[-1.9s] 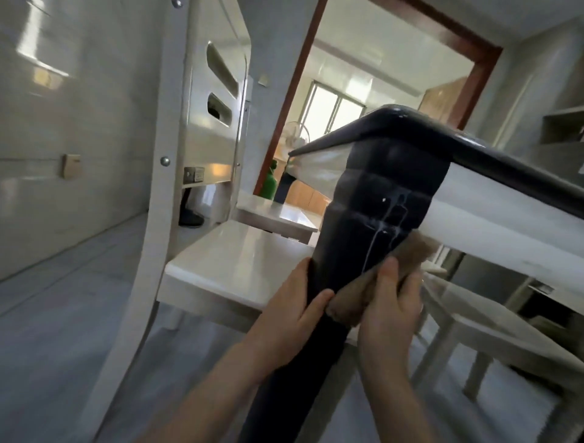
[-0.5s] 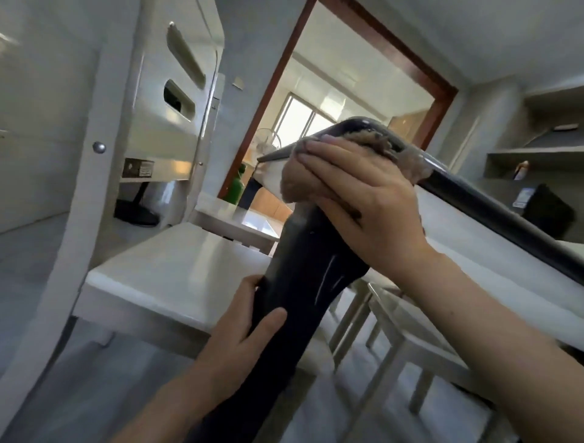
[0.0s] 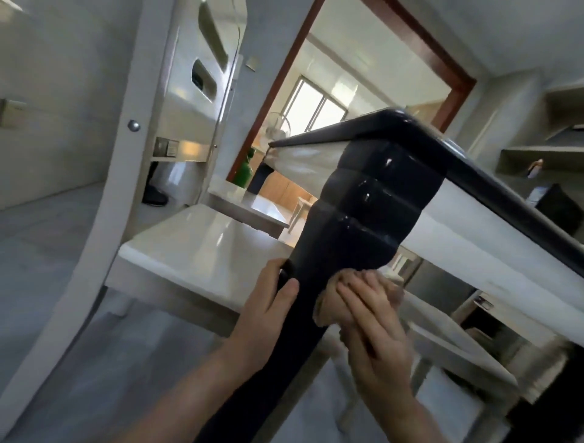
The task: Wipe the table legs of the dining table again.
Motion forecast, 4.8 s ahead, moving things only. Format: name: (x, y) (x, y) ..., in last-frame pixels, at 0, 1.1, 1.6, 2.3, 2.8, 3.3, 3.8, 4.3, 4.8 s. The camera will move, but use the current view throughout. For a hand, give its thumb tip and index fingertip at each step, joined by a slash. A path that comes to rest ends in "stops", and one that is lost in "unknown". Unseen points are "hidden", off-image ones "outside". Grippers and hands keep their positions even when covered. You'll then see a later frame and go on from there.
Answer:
brown cleaning cloth: (347, 294) hidden hidden (270, 402) outside (322, 330) outside outside hidden
left hand: (299, 278)/(306, 269) (299, 280)/(299, 269) (311, 310)/(295, 280) (313, 322)/(291, 285) (313, 323)/(293, 291) (305, 313)/(296, 300) (311, 316)/(298, 293) (296, 323)/(281, 298) unknown

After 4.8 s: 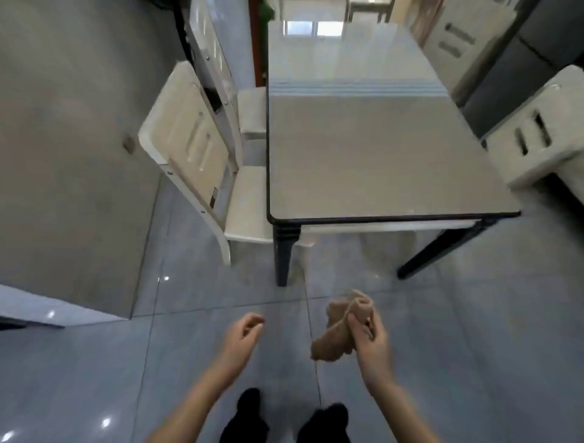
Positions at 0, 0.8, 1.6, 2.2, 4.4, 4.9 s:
brown cleaning cloth: (340, 331) outside outside outside (467, 240) (485, 224)
left hand: (264, 329)/(267, 329) (333, 390)/(341, 406) (477, 439)/outside outside (454, 234)/(455, 229) (449, 231)/(451, 227)
right hand: (349, 321)/(351, 301) outside outside outside (464, 240)/(467, 240) (483, 226)/(487, 224)

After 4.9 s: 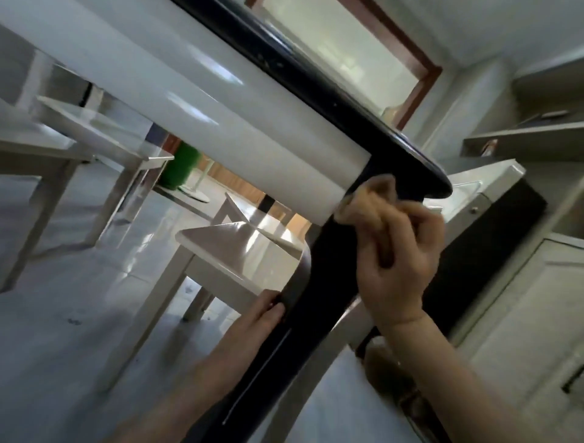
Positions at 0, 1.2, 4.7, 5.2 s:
brown cleaning cloth: (367, 203) (249, 414) outside outside
left hand: (282, 302)/(291, 296) (271, 324)/(282, 313) (261, 331)/(271, 336) (534, 248)/(441, 301)
right hand: (360, 221)/(371, 203) (256, 416)/(256, 395) outside outside

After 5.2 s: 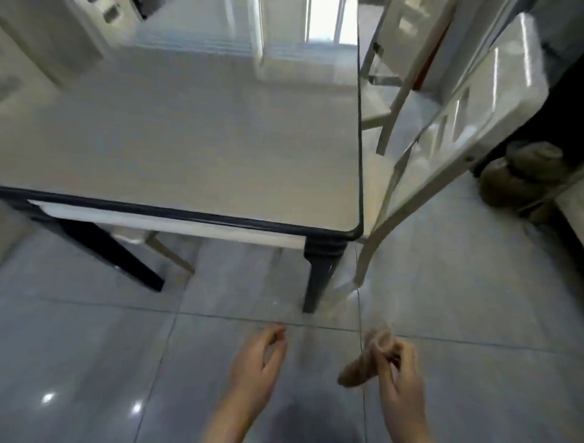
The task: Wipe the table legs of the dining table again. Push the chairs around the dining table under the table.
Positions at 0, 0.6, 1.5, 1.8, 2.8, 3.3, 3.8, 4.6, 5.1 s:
brown cleaning cloth: (367, 360) outside (336, 190) (316, 189) (315, 184) stops
white wooden dining chair: (420, 169) (420, 169) (420, 169) (420, 169) (420, 169) (420, 169) (420, 169) (402, 154) (397, 170)
left hand: (285, 343)/(289, 334) outside (155, 290)/(165, 288) (163, 265)/(175, 263) (440, 265)/(443, 278) (544, 192)/(557, 200) outside (567, 29)/(507, 78) (564, 56)/(522, 91)
right hand: (374, 347)/(379, 348) outside (353, 145)/(355, 146) (332, 152)/(337, 157) outside outside outside (544, 10)/(514, 25) (531, 13)/(522, 31)

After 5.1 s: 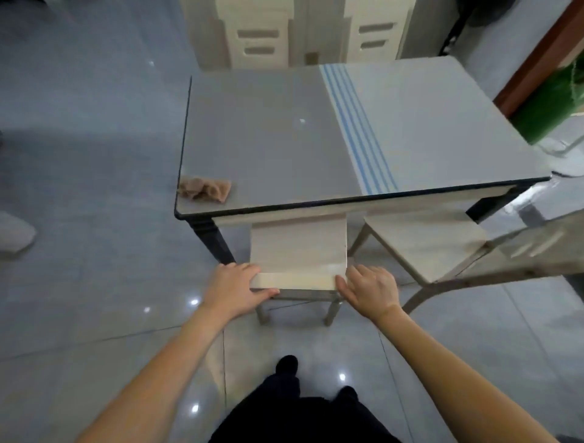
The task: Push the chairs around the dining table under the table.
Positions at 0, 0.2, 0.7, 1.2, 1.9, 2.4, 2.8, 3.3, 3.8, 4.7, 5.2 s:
white wooden dining chair: (297, 274) (299, 279) (300, 271) (294, 252) (289, 238) (281, 242) stops
white wooden dining chair: (474, 251) (474, 251) (474, 251) (474, 251) (474, 251) (474, 251) (474, 251) (474, 251) (474, 251) (486, 244) (458, 241)
left hand: (278, 289)/(259, 275) (282, 292)/(262, 292) (259, 268)/(259, 292) (251, 230)/(248, 246) (251, 206)/(249, 215) (347, 316)/(354, 317) (403, 315)/(408, 321) (457, 251)/(466, 255) (561, 223)/(555, 229) outside (554, 213)/(517, 231)
right hand: (341, 266)/(357, 283) (345, 275)/(363, 286) (344, 262)/(363, 273) (328, 221)/(345, 232) (327, 207)/(331, 201) (472, 386)/(464, 383) (549, 406)/(540, 402) outside outside outside outside

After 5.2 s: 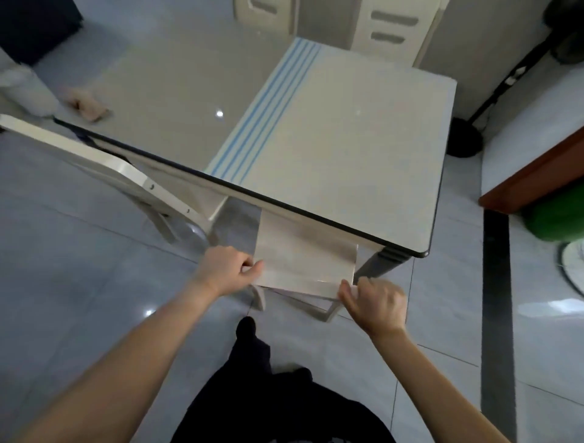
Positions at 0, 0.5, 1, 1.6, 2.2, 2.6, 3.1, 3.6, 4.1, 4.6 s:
white wooden dining chair: (306, 274) (291, 257) (299, 247) (311, 248) (290, 247) (290, 247) (290, 247) (290, 247) (290, 247) hidden
left hand: (261, 262)/(245, 266) (236, 212)/(221, 220) (242, 185)/(220, 191) (257, 199)/(234, 210) (312, 292)/(316, 297) (346, 338)/(350, 348) (438, 295)/(444, 303) (524, 260)/(536, 266) (524, 226)/(534, 230) (513, 153)/(521, 156)
right hand: (349, 279)/(365, 303) (317, 244)/(330, 267) (317, 219)/(326, 238) (332, 227)/(336, 245) (381, 398)/(372, 390) outside (560, 428)/(544, 417) outside outside outside

